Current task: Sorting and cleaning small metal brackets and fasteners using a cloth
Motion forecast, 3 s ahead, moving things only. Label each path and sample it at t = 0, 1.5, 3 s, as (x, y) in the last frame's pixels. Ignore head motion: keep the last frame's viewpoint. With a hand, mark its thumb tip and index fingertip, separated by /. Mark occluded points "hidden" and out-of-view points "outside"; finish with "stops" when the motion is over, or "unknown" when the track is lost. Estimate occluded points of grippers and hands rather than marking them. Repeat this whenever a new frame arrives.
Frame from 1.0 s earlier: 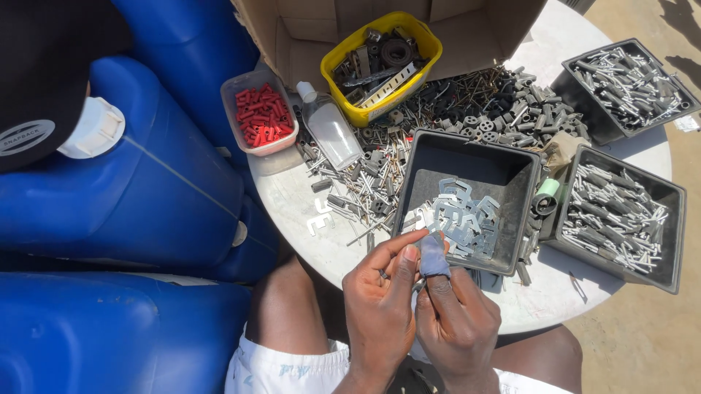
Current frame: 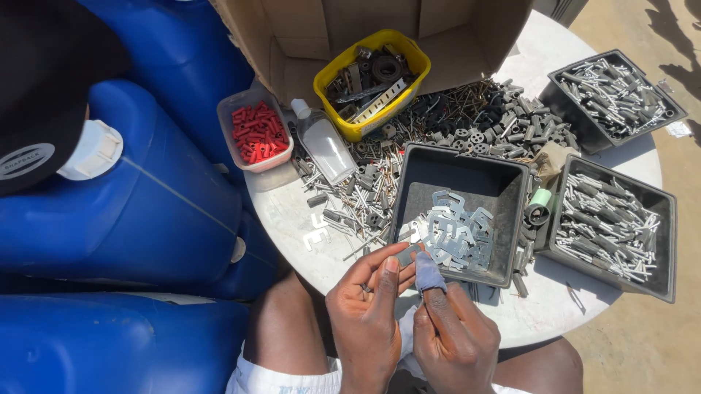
small flat metal bracket: (410, 254) (385, 243) (436, 241)
light blue cloth: (428, 274) (418, 371) (428, 264)
left hand: (395, 260)/(405, 245) (370, 247)/(378, 234) (414, 266)/(423, 237)

